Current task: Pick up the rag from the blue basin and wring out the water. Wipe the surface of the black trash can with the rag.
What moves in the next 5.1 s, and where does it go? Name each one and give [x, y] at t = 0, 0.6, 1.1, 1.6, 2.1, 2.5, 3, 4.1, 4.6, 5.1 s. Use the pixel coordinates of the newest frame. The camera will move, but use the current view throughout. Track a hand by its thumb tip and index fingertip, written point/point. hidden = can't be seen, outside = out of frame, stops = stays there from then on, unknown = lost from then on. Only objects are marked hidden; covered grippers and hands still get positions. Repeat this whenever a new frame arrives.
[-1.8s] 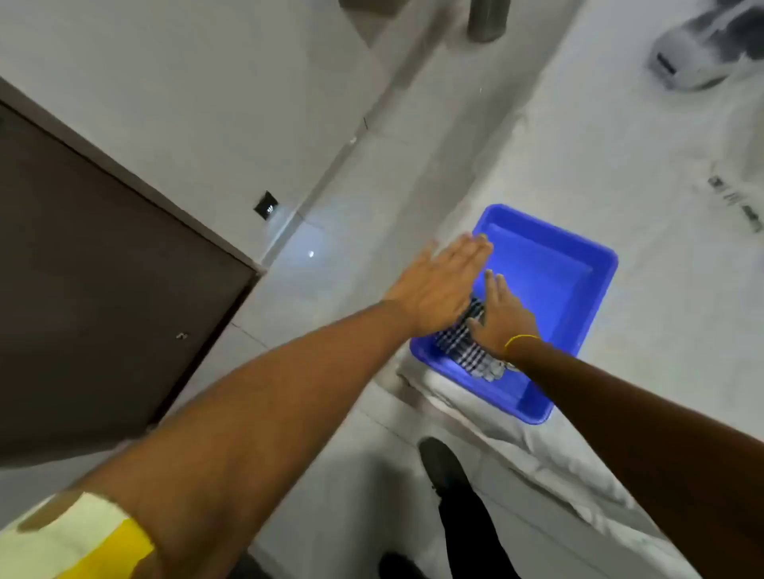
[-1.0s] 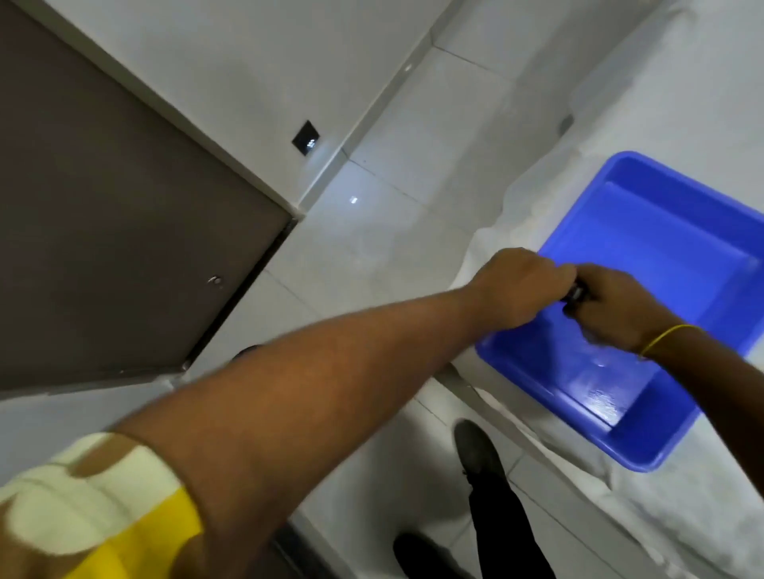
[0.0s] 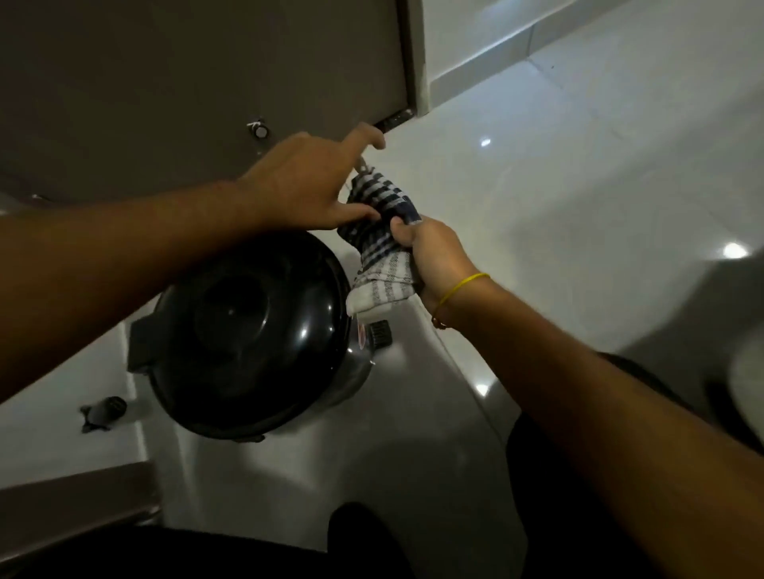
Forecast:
checkered rag: [381, 242] [352, 269] [349, 271] [370, 319] [368, 312] [359, 275] [374, 306] [368, 314] [372, 327] [356, 250]
black pedal trash can: [253, 334] [263, 341] [257, 340] [254, 335] [248, 315] [247, 307] [250, 308] [246, 302] [248, 302] [285, 343]
left hand: [377, 215]/[378, 145] [333, 225]/[333, 229] [326, 226]/[327, 223] [286, 209]/[282, 214] [258, 184]/[248, 194] [222, 185]/[190, 199] [213, 197]/[180, 211] [201, 197]/[176, 206] [210, 197]/[178, 208] [299, 207]/[281, 238]
right hand: [395, 230]/[388, 236] [344, 298]/[336, 289] [350, 284]/[340, 272] [364, 323]/[357, 312] [362, 319]/[366, 305] [345, 283]/[347, 260] [363, 312]/[366, 295] [321, 318]/[351, 286] [357, 335]/[371, 317] [362, 272]/[342, 281]

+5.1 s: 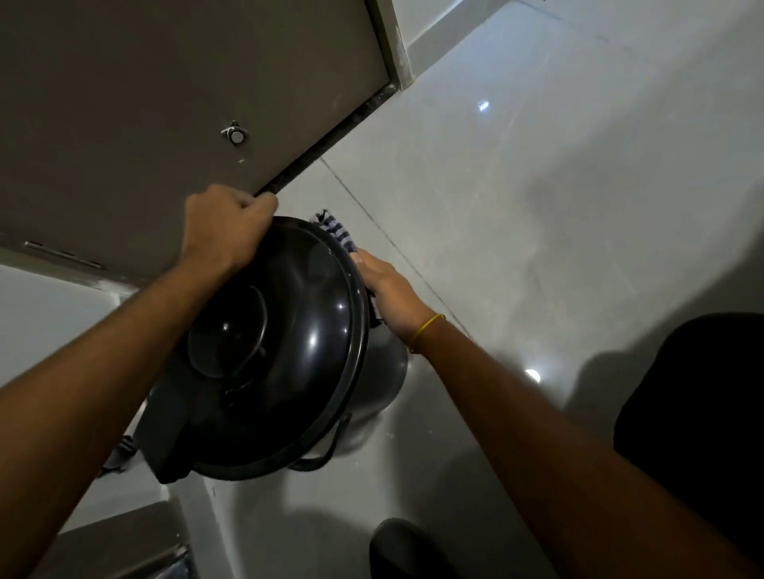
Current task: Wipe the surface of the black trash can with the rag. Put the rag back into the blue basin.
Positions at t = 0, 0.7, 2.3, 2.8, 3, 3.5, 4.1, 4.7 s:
checkered rag: [337, 232] [346, 287] [255, 343] [295, 332] [240, 350] [271, 310] [362, 301] [413, 321]
black pedal trash can: [275, 352] [273, 416] hidden hidden [290, 477] [277, 441] [254, 390] [268, 367]
left hand: [263, 193]/[251, 233] [285, 315]/[291, 312] unknown
right hand: [349, 257]/[331, 272] [357, 303]/[351, 288] [204, 407]/[180, 395] [308, 325]/[306, 330] [176, 407]/[181, 419] [262, 336]/[249, 328] [350, 370]/[347, 293] [404, 313]/[399, 311]

